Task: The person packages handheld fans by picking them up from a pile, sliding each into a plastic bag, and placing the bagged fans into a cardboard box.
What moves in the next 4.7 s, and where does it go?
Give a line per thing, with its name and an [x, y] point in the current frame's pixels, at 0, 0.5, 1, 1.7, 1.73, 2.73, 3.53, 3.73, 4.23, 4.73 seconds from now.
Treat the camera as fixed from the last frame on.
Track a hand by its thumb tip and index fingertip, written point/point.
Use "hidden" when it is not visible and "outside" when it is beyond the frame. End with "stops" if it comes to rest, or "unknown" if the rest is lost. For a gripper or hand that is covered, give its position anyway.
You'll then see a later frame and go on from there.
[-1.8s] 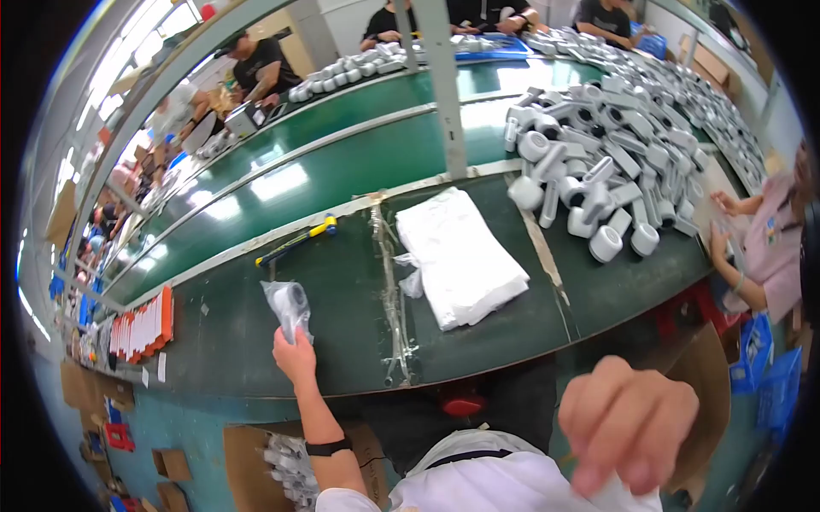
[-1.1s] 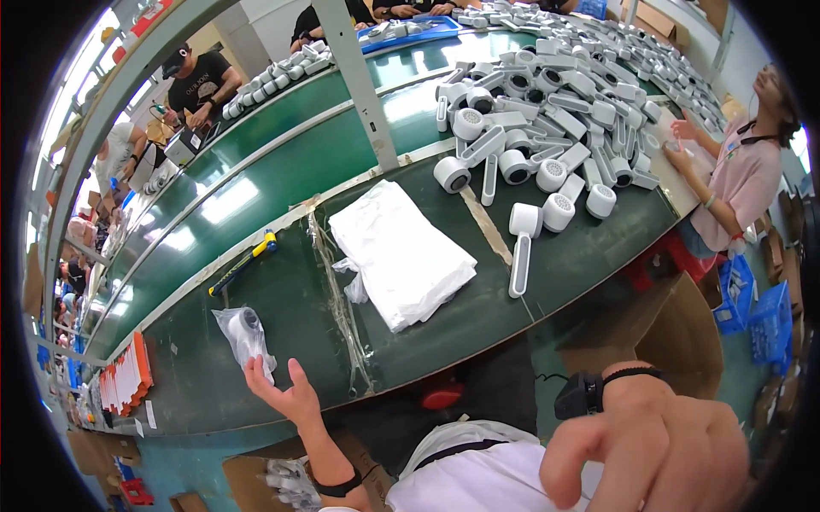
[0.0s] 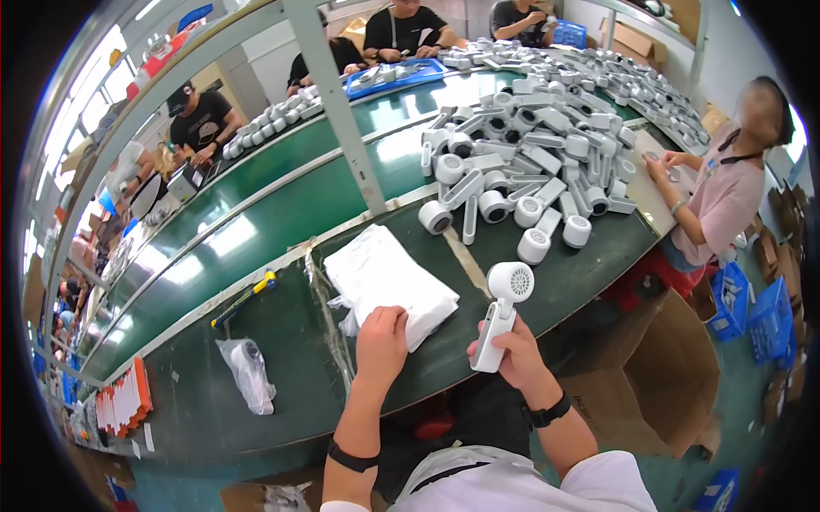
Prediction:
white handheld fan: [501, 314] [471, 345] [472, 354] [450, 353] [453, 352] [467, 297] [496, 290] [499, 298] [482, 357] [467, 340]
clear plastic bag: hidden hidden hidden [394, 290] [398, 289] [397, 293] [412, 301] [414, 301] [416, 299] [420, 308]
left hand: [407, 315]/[404, 311] [415, 330]/[402, 315] [406, 316]/[403, 314] [396, 307]/[398, 300] [397, 307]/[399, 299] [423, 322]/[424, 321] [422, 322]/[417, 323] [429, 321]/[425, 319] [435, 332]/[435, 328] [435, 338]/[432, 332]
right hand: [495, 341]/[490, 311] [474, 364]/[468, 346] [475, 372]/[471, 355] [459, 370]/[449, 333] [460, 369]/[451, 333] [434, 327]/[452, 310] [480, 309]/[499, 290] [483, 331]/[501, 302] [491, 368]/[484, 316] [473, 360]/[473, 327]

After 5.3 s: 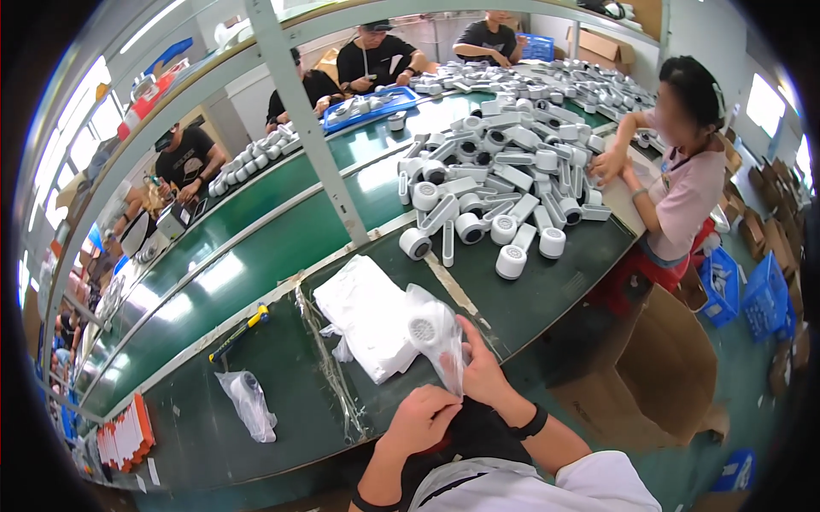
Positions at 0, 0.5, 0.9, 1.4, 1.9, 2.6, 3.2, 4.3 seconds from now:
white handheld fan: [439, 343] [395, 361] [393, 369] [381, 362] [398, 357] [407, 361] [413, 344] [363, 377]
clear plastic bag: [436, 335] [390, 354] [389, 352] [377, 351] [395, 345] [402, 345] [408, 335] [360, 368]
left hand: [456, 407]/[454, 400] [385, 370]/[404, 354] [382, 371]/[391, 352] [378, 370]/[382, 358] [392, 378]/[388, 366] [389, 380]/[384, 375] [391, 396]/[393, 389] [366, 379]/[379, 361]
right hand: [440, 355]/[457, 318] [416, 370]/[408, 355] [426, 368]/[425, 357] [429, 379]/[427, 363] [413, 387]/[411, 358] [423, 382]/[413, 360] [430, 369]/[424, 347] [410, 373]/[413, 364]

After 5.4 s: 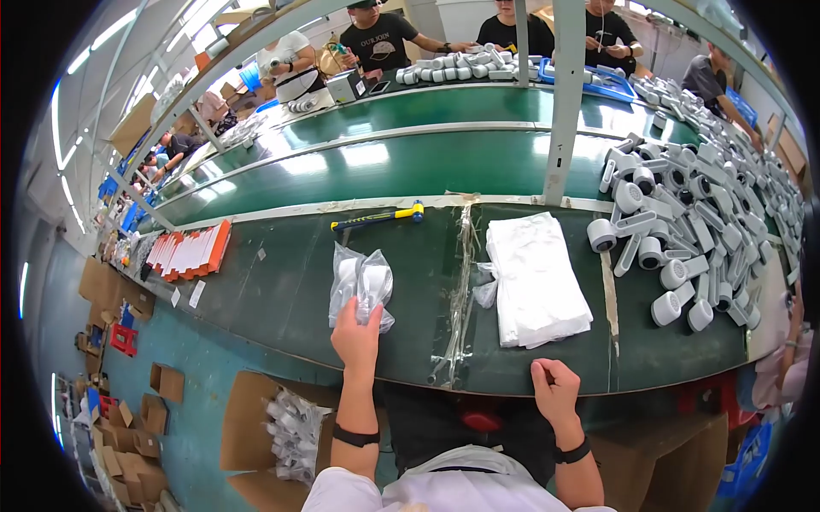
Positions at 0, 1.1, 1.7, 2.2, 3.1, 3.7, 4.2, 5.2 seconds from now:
left hand: [377, 311]/[355, 303] [332, 332]/[329, 325] [435, 314]/[436, 305] [574, 304]/[579, 291] [558, 194]/[560, 181] [572, 195]/[568, 175] [501, 277]/[509, 275] [434, 337]/[435, 333]
right hand: [536, 364]/[537, 363] [535, 363]/[535, 364] [519, 364]/[522, 368] [519, 363]/[523, 364] [522, 363]/[525, 367] [522, 362]/[524, 368] [525, 365]/[529, 360] [700, 284]/[698, 258]

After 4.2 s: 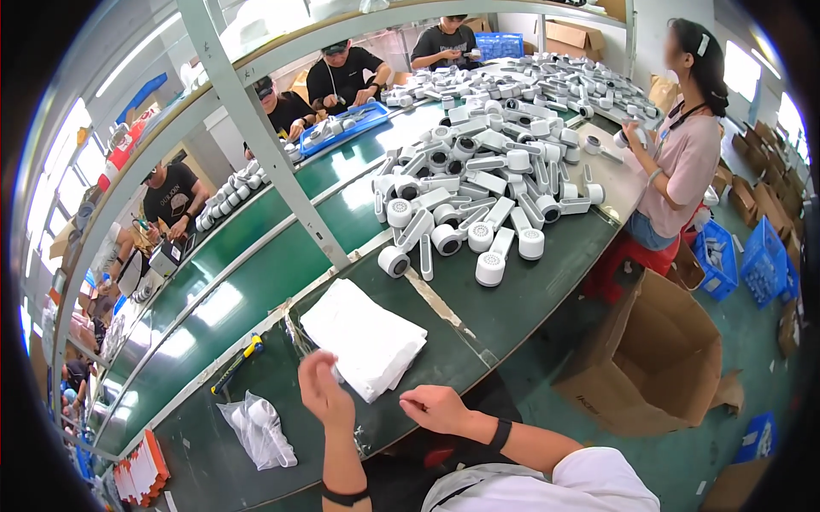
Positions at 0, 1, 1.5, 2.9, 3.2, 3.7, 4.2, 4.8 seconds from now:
white handheld fan: [489, 224] [489, 224] [490, 225] [336, 405] [334, 407] [327, 399] [323, 399] [314, 398]
left hand: [317, 361]/[326, 354] [334, 427]/[333, 424] [331, 429]/[331, 426] [374, 428]/[353, 376] [380, 429]/[353, 385] [343, 419]/[340, 373] [343, 419]/[333, 372] [350, 415]/[327, 377]
right hand: [406, 401]/[406, 396] [520, 218]/[503, 201] [511, 216]/[500, 208] [391, 427]/[374, 385] [385, 427]/[369, 389] [395, 425]/[375, 378] [396, 427]/[381, 382] [383, 422]/[372, 382]

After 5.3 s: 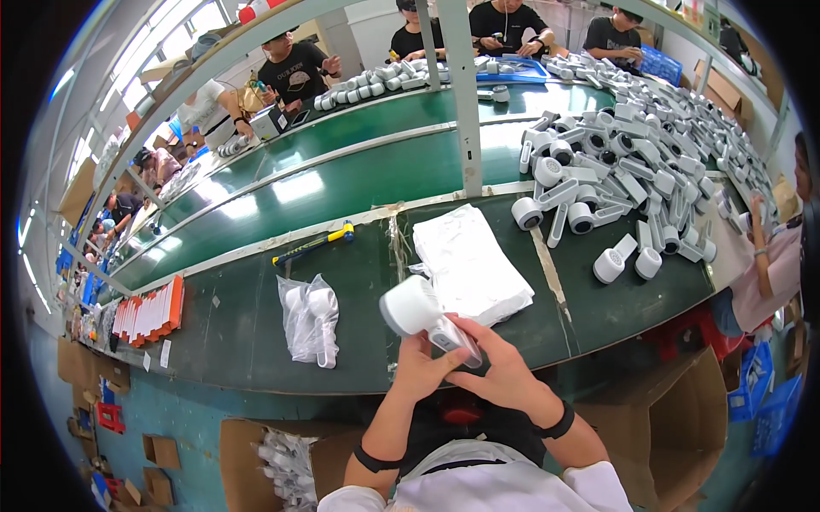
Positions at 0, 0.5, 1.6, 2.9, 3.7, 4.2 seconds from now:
white handheld fan: [432, 323] [559, 300] [552, 322] [519, 305] [518, 299] [537, 299]
left hand: [463, 351]/[440, 309] [477, 333]/[472, 311] [482, 308]/[477, 300] [484, 325]/[483, 322] [488, 332]/[488, 326] [471, 316]/[473, 311]
right hand: [454, 374]/[461, 319] [531, 324]/[538, 309] [531, 340]/[536, 325] [504, 324]/[517, 310] [493, 329]/[505, 313] [506, 322]/[517, 311]

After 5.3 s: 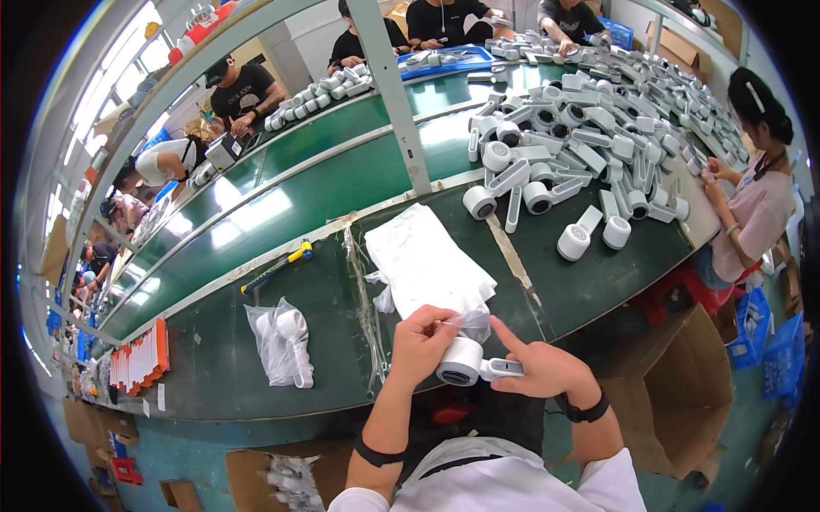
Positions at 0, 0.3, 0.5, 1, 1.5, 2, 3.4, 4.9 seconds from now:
white handheld fan: [479, 366] [481, 351] [481, 347] [475, 331] [486, 304] [434, 323] [296, 342] [296, 342]
clear plastic bag: [442, 294] [441, 295] [438, 294] [449, 302] [483, 302] [431, 319] [294, 339] [294, 339]
white handheld fan: [582, 232] [582, 232] [582, 232] [582, 232] [582, 232] [582, 232] [582, 232] [563, 305]
left hand: [454, 321]/[453, 317] [450, 327]/[450, 323] [451, 329]/[452, 323] [469, 337]/[470, 326] [482, 361]/[482, 354] [438, 337]/[443, 320] [249, 364]/[237, 365] [448, 319]/[445, 312]
right hand: [500, 388]/[497, 318] [495, 375]/[484, 324] [493, 368]/[487, 322] [482, 356]/[496, 303] [485, 329]/[500, 289] [462, 331]/[450, 318] [453, 348]/[452, 346] [561, 319]/[543, 294]

